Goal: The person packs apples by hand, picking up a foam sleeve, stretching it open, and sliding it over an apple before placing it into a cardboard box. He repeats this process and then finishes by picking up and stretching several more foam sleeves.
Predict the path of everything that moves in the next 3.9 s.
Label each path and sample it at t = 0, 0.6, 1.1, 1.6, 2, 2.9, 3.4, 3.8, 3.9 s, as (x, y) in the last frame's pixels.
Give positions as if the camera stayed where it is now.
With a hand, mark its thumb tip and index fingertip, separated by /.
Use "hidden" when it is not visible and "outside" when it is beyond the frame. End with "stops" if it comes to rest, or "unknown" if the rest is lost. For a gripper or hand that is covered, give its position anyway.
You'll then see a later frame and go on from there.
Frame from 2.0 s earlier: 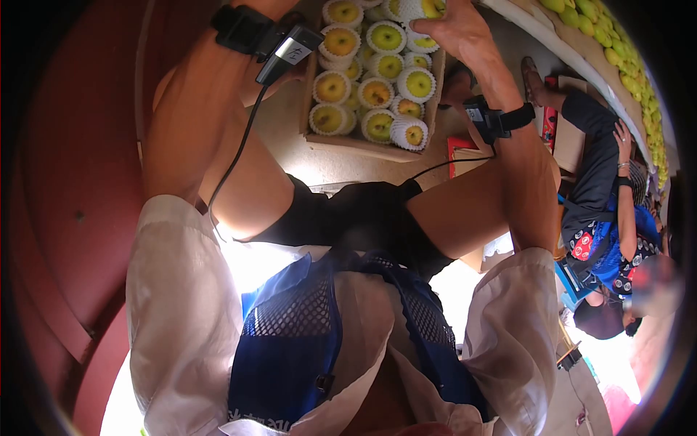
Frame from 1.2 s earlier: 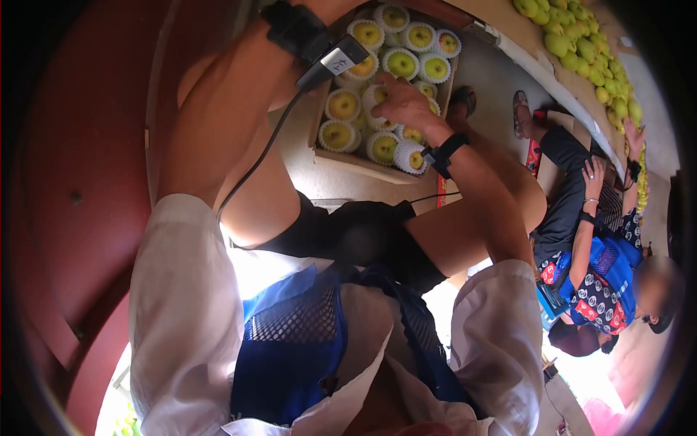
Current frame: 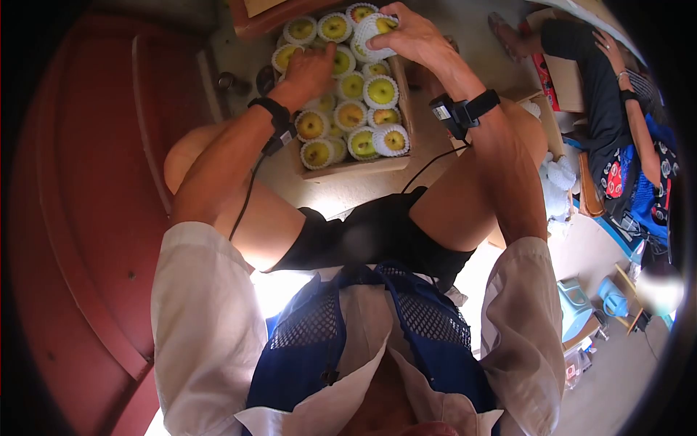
apple in white foam net: (377, 35) (376, 33) (382, 41) (381, 56) (348, 68) (339, 74) (342, 70) stops
left hand: (329, 81)/(329, 51) (325, 72)/(345, 48) (330, 62)/(346, 44) (329, 57)/(340, 35) (328, 57)/(338, 36) (323, 50)/(332, 33) (325, 50)/(327, 39) (315, 55)/(326, 31) (308, 50)/(316, 27)
right hand: (373, 43)/(388, 14) (373, 40)/(387, 14) (380, 43)/(395, 18) (380, 59)/(394, 31) (349, 82)/(359, 49) (344, 86)/(351, 65) (345, 83)/(351, 62) (348, 88)/(352, 62) (350, 89)/(353, 62)

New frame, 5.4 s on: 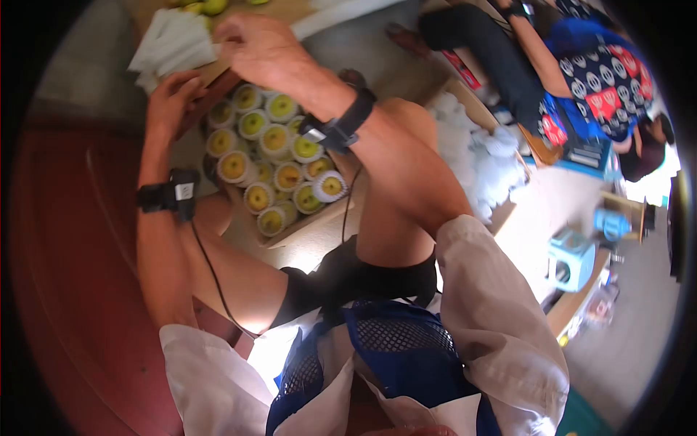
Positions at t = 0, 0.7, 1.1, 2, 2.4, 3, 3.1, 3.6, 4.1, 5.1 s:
white foam net sleeve: hidden hidden hidden hidden (414, 77) (315, 75) (316, 71) (308, 82) (292, 84) (285, 70)
left hand: (194, 81)/(197, 75) (225, 66)/(226, 60) (234, 72)/(239, 65) (258, 81)/(267, 71) (347, 119)/(342, 79) (298, 92)/(287, 71) (289, 86)/(289, 69) (291, 95)/(295, 88) (286, 95)/(269, 69) (252, 75)/(257, 71)
right hand: (227, 47)/(224, 40) (361, 18)/(351, 4) (502, 149)/(498, 142) (486, 175)/(489, 176) (433, 84)/(441, 84) (334, 76)/(344, 70) (336, 73)/(346, 64) (330, 76)/(330, 73) (315, 101)/(317, 86) (359, 60)/(357, 57)

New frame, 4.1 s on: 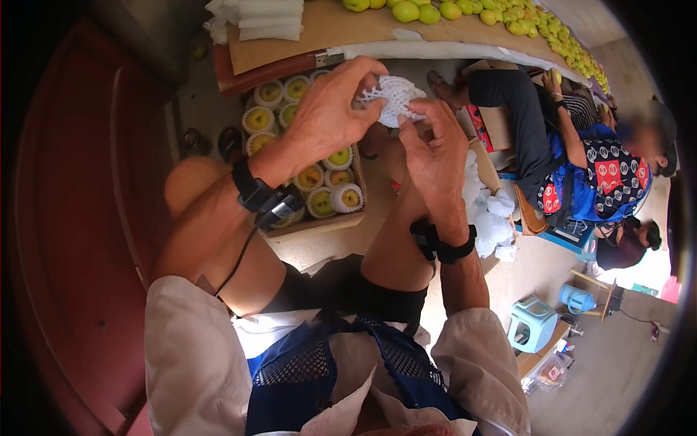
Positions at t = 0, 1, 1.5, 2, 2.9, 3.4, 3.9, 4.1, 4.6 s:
white foam net sleeve: (393, 99) (397, 86) (411, 128) (413, 117) (413, 115) (381, 114) (362, 108) stops
left hand: (384, 105)/(379, 78) (370, 76)/(372, 75) (383, 103)/(396, 88) (391, 125)/(388, 123) (373, 125)/(389, 107) (386, 89)/(397, 93) (355, 68)/(374, 82) (369, 75)/(377, 81) (377, 84)/(384, 81)
right hand: (406, 120)/(411, 110) (454, 107)/(445, 101) (424, 125)/(401, 114) (420, 116)/(410, 102) (425, 111)/(416, 99) (387, 123)/(389, 110) (372, 128)/(376, 110) (371, 130)/(371, 109) (378, 128)/(356, 128)

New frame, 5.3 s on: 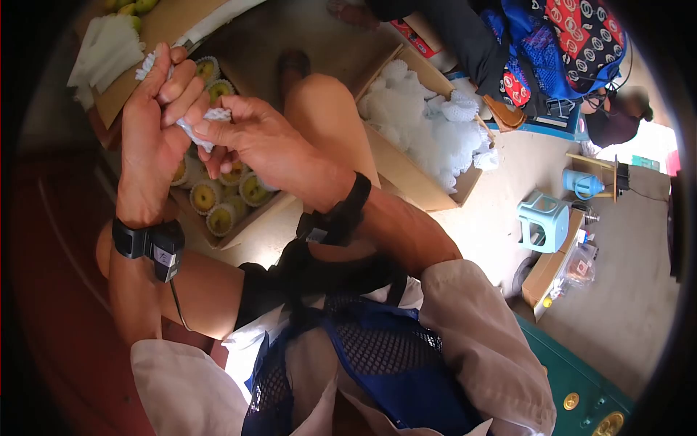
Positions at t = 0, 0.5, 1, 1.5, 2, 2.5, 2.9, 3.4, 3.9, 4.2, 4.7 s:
white foam net sleeve: (187, 120) (179, 100) (171, 85) (161, 116) (141, 125) (159, 122) (164, 122) (180, 121) (190, 43) (181, 49) (198, 49)
white foam net sleeve: hidden hidden hidden hidden hidden hidden hidden (418, 94) (272, 30) (237, 44) (233, 48)
left hand: (166, 46)/(181, 58) (153, 39)/(179, 37) (151, 38)/(179, 44) (126, 51)/(144, 71) (85, 73)/(98, 85) (113, 56)/(127, 66) (123, 54)/(138, 63) (160, 39)/(173, 50) (230, 33)/(227, 37) (218, 43)/(214, 43) (222, 58)/(221, 54)
right hand: (198, 123)/(202, 134) (198, 105)/(195, 117) (196, 101)/(187, 109) (178, 120)/(174, 124) (272, 66)/(255, 57) (426, 105)/(427, 90) (418, 105)/(420, 98) (433, 100)/(430, 98) (302, 30)/(299, 30) (266, 44)/(273, 35) (244, 50)/(242, 20)

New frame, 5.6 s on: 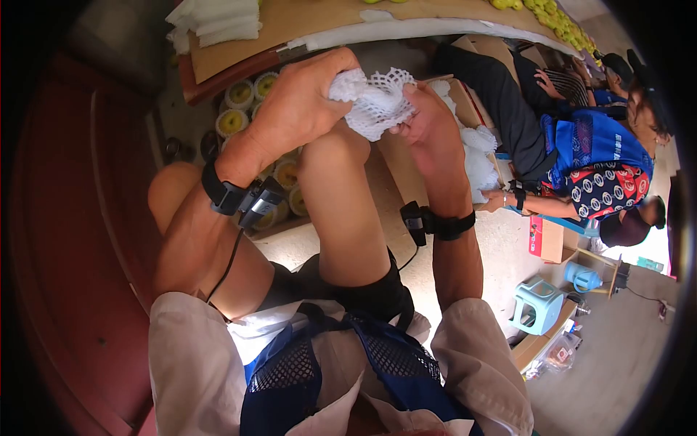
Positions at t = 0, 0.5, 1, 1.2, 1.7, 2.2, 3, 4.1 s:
white foam net sleeve: (345, 86) (359, 119) (342, 67) (319, 51) (308, 102) (303, 105) (302, 72) (312, 94)
white foam net sleeve: (381, 104) (395, 104) (386, 86) (373, 78) (364, 71) (354, 66) (365, 91) (365, 62)
left hand: (343, 98)/(355, 77) (344, 116)/(371, 92) (357, 80)/(348, 56) (344, 55)/(330, 48) (330, 52)/(335, 59) (321, 49)/(324, 63) (347, 82)/(338, 73) (339, 47)/(346, 55)
right hand: (410, 87)/(394, 82) (409, 89)/(402, 84) (402, 72)/(406, 56) (376, 87)/(396, 47) (387, 83)/(399, 48) (369, 85)/(382, 47) (382, 79)/(375, 69) (363, 78)/(375, 55)

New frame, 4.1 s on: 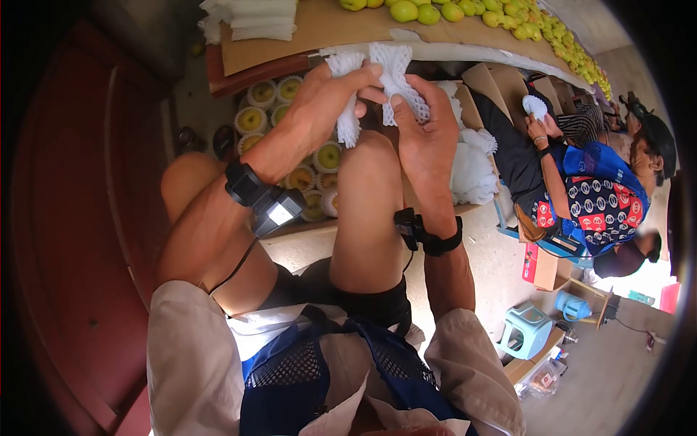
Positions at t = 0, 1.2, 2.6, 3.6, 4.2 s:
white foam net sleeve: (346, 107) (350, 79) (330, 85) (333, 96) (331, 106)
white foam net sleeve: (399, 84) (365, 96) (339, 94) (341, 104) (340, 114)
left hand: (378, 67)/(382, 75) (377, 56)/(376, 59) (341, 8)/(324, 37) (353, 17)/(336, 46) (354, 17)/(332, 50)
right hand: (395, 99)/(408, 79) (373, 119)/(377, 86) (453, 188)/(454, 181) (474, 194)/(488, 194) (482, 201)/(492, 199)

